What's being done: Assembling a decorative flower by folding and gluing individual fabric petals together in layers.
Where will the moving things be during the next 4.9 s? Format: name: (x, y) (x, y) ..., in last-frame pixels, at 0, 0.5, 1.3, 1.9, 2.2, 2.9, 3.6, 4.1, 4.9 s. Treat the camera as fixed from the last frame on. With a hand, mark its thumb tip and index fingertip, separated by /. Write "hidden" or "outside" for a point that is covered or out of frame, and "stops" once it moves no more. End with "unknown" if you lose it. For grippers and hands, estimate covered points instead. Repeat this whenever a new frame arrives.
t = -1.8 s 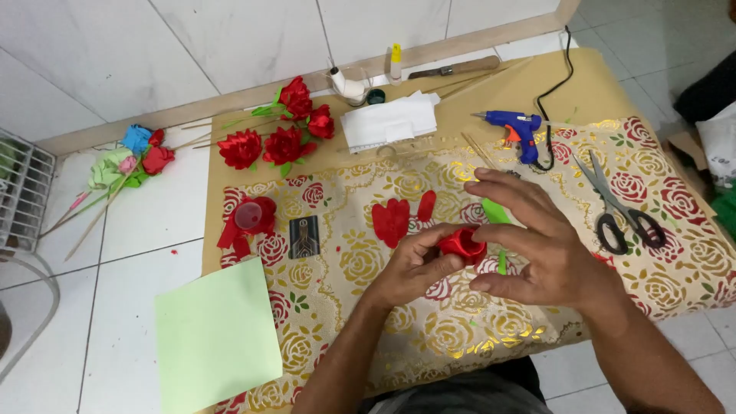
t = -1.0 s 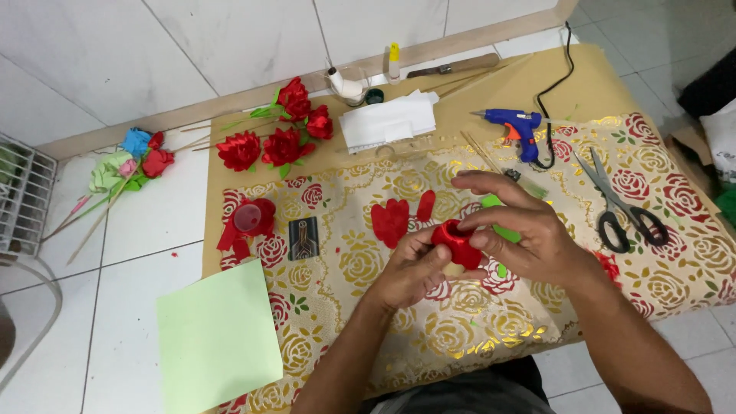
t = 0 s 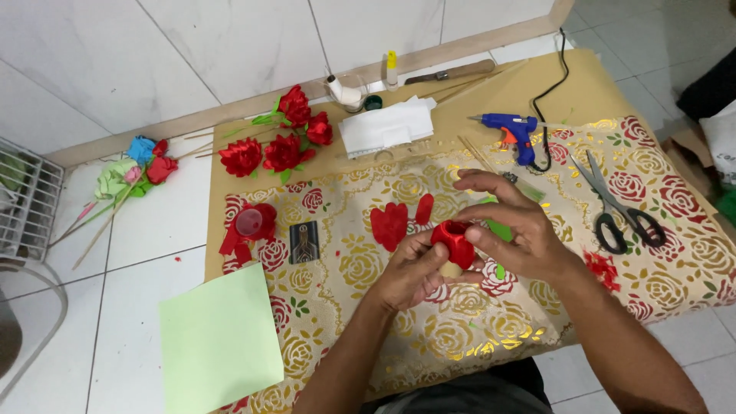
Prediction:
red satin flower on a cardboard tube: (453, 246) (446, 242) (443, 231) stops
left hand: (449, 242)/(469, 240) (433, 237)/(457, 231) (431, 220)/(451, 212) (427, 224)/(447, 220) (418, 223)/(447, 223) (437, 236)/(438, 209) (410, 222)/(431, 208) (411, 213)/(439, 198) (411, 215)/(436, 198)
right hand: (467, 232)/(459, 222) (467, 224)/(449, 224) (459, 208)/(442, 214) (458, 229)/(451, 209) (482, 215)/(470, 205) (438, 260)/(458, 240) (452, 262)/(471, 248) (444, 247)/(464, 247) (444, 254)/(451, 253)

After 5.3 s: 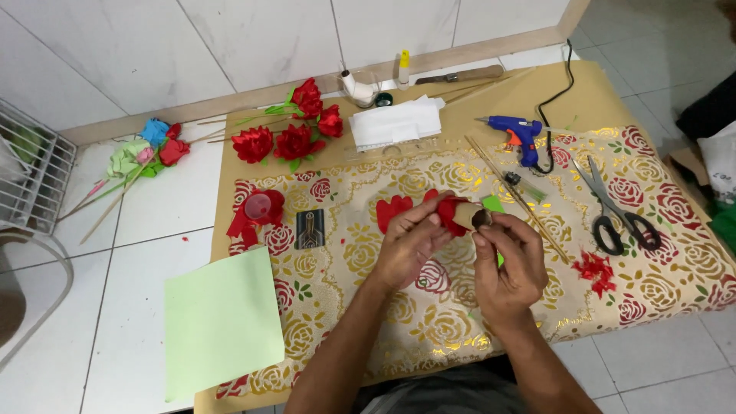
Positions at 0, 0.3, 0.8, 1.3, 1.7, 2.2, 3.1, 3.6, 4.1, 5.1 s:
red satin flower on a cardboard tube: (457, 214) (456, 214) (445, 216) (447, 216) (456, 228) (464, 230) (459, 228) (460, 229) (466, 238) (463, 232)
left hand: (440, 216)/(446, 193) (437, 218)/(438, 194) (440, 223)/(437, 194) (446, 222)/(448, 193) (466, 240)/(470, 206) (472, 246)/(478, 208) (454, 233)/(464, 200) (459, 234)/(472, 206) (456, 240)/(478, 212) (448, 224)/(472, 209)
right hand: (483, 229)/(486, 227) (473, 236)/(485, 235) (458, 251)/(456, 245) (483, 223)/(477, 207) (467, 228)/(458, 218) (479, 230)/(476, 231) (477, 228)/(467, 219) (473, 229)/(470, 225) (483, 234)/(471, 225) (487, 225)/(488, 206)

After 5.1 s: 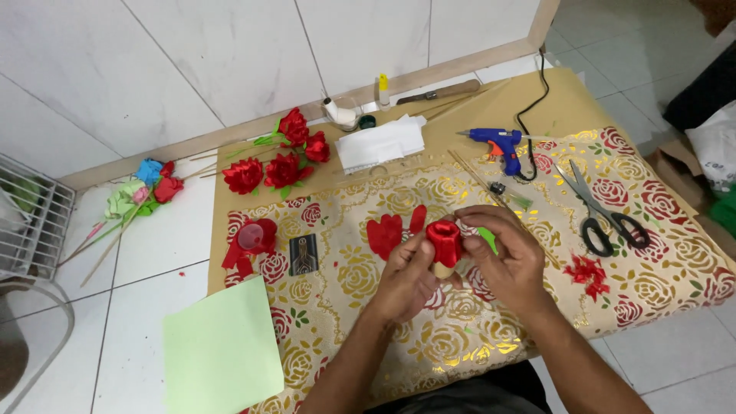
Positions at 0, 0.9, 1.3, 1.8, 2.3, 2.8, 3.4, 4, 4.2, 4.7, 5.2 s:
red satin flower on a cardboard tube: (444, 246) (437, 237) (428, 230) (424, 226) (432, 224) (434, 231) (433, 240) (432, 236) (427, 236) (427, 243) (429, 237)
left hand: (428, 240)/(452, 223) (426, 237)/(445, 223) (421, 231)/(435, 219) (422, 234)/(420, 205) (428, 236)/(406, 201) (398, 223)/(402, 197) (412, 233)/(432, 211) (419, 233)/(420, 212) (405, 233)/(411, 211) (402, 234)/(422, 211) (400, 231)/(418, 205)
right hand: (464, 238)/(465, 220) (449, 248)/(467, 226) (450, 247)/(460, 230) (437, 267)/(458, 240) (430, 256)/(452, 238) (431, 263)/(457, 244) (430, 269)/(443, 259) (425, 263)/(436, 264) (438, 274)/(454, 253) (430, 278)/(452, 265) (441, 272)/(446, 256)

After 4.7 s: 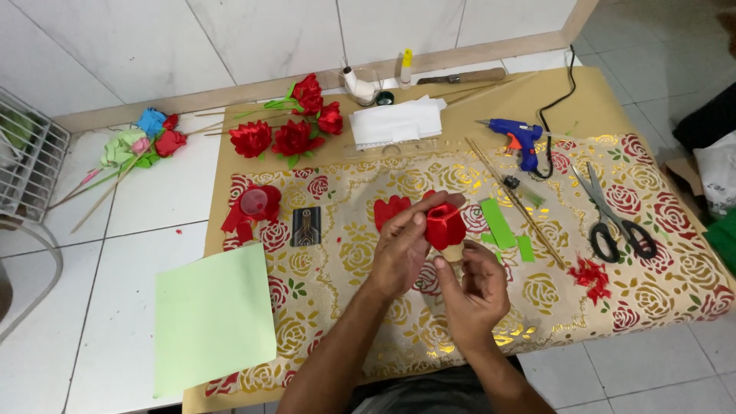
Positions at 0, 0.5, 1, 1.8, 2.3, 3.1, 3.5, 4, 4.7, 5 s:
red satin flower on a cardboard tube: (445, 229) (448, 223) (450, 225) (455, 230) (408, 195) (388, 188) (404, 192) (465, 148) (484, 139) (489, 139)
blue hot glue gun: (520, 132) (520, 132) (520, 132) (520, 132) (520, 132) (517, 128) (516, 127) (525, 122) (566, 110) (557, 123)
left hand: (423, 217)/(445, 196) (421, 213)/(440, 189) (426, 214)/(444, 189) (441, 224)/(449, 208) (393, 193)/(393, 172) (373, 187)/(373, 165) (389, 188)/(391, 169) (447, 141)/(451, 121) (473, 132)/(475, 123) (479, 132)/(481, 122)
right hand: (441, 265)/(466, 254) (455, 260)/(461, 244) (466, 258)/(453, 242) (473, 257)/(456, 246) (456, 258)/(452, 256) (513, 135)/(538, 150) (523, 131)/(533, 146) (516, 135)/(535, 142) (551, 120)/(541, 143) (543, 136)/(538, 150)

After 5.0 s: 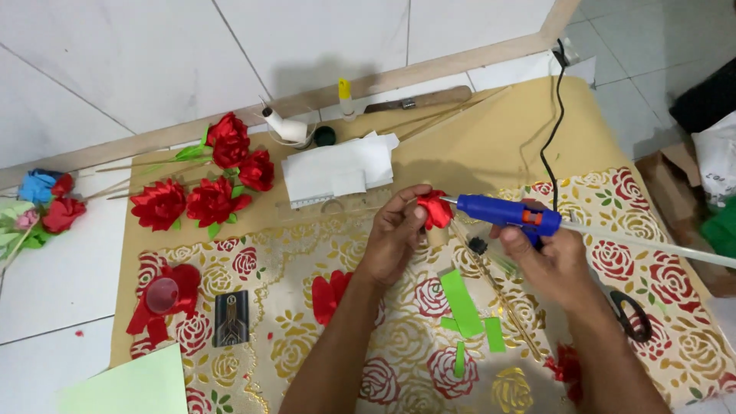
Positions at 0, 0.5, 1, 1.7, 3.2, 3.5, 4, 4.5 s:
red satin flower on a cardboard tube: (435, 214) (434, 219) (433, 220) (432, 220) (430, 219) (433, 222) (356, 237) (234, 329)
blue hot glue gun: (515, 215) (510, 223) (514, 223) (515, 226) (519, 227) (545, 219) (469, 201) (457, 226)
left hand: (421, 209)/(426, 187) (422, 214)/(427, 193) (423, 215)/(428, 191) (423, 218)/(428, 196) (419, 219)/(426, 196) (419, 222)/(428, 198) (322, 249)/(337, 187) (198, 339)/(212, 292)
right hand: (499, 225)/(495, 237) (502, 239)/(510, 265) (505, 243)/(514, 267) (508, 248)/(499, 249) (508, 244)/(496, 246) (542, 234)/(517, 226) (460, 209)/(485, 197) (371, 273)/(368, 258)

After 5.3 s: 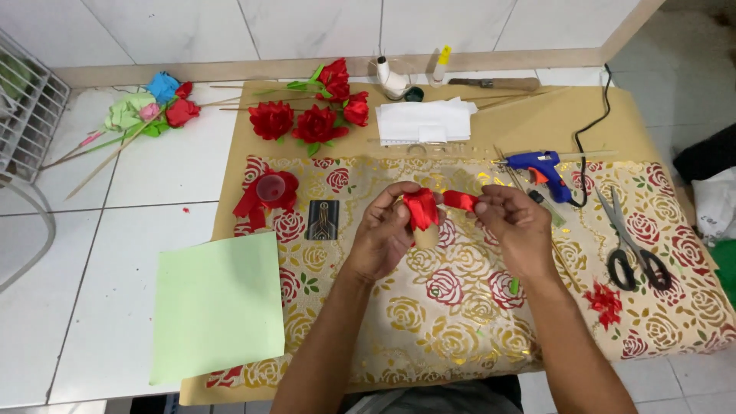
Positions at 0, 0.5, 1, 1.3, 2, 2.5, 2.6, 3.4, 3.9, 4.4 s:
red satin flower on a cardboard tube: (422, 214) (447, 233) (450, 237) (454, 240) (457, 248) (459, 250) (458, 249) (458, 249) (461, 250) (464, 250)
red satin petal: (460, 201) (486, 233) (497, 259) (524, 262) (480, 239) stops
left hand: (405, 207)/(417, 186) (435, 224)/(447, 202) (438, 229)/(451, 210) (441, 232)/(454, 212) (448, 237)/(460, 220) stops
right hand: (477, 209)/(485, 190) (494, 248)/(501, 256) (505, 261)/(507, 267) (540, 258)/(533, 251) (493, 241)/(502, 224) (486, 237)/(486, 222) (486, 238)/(487, 222) (493, 246)/(505, 236) (489, 242)/(493, 224) (478, 242)/(480, 229)

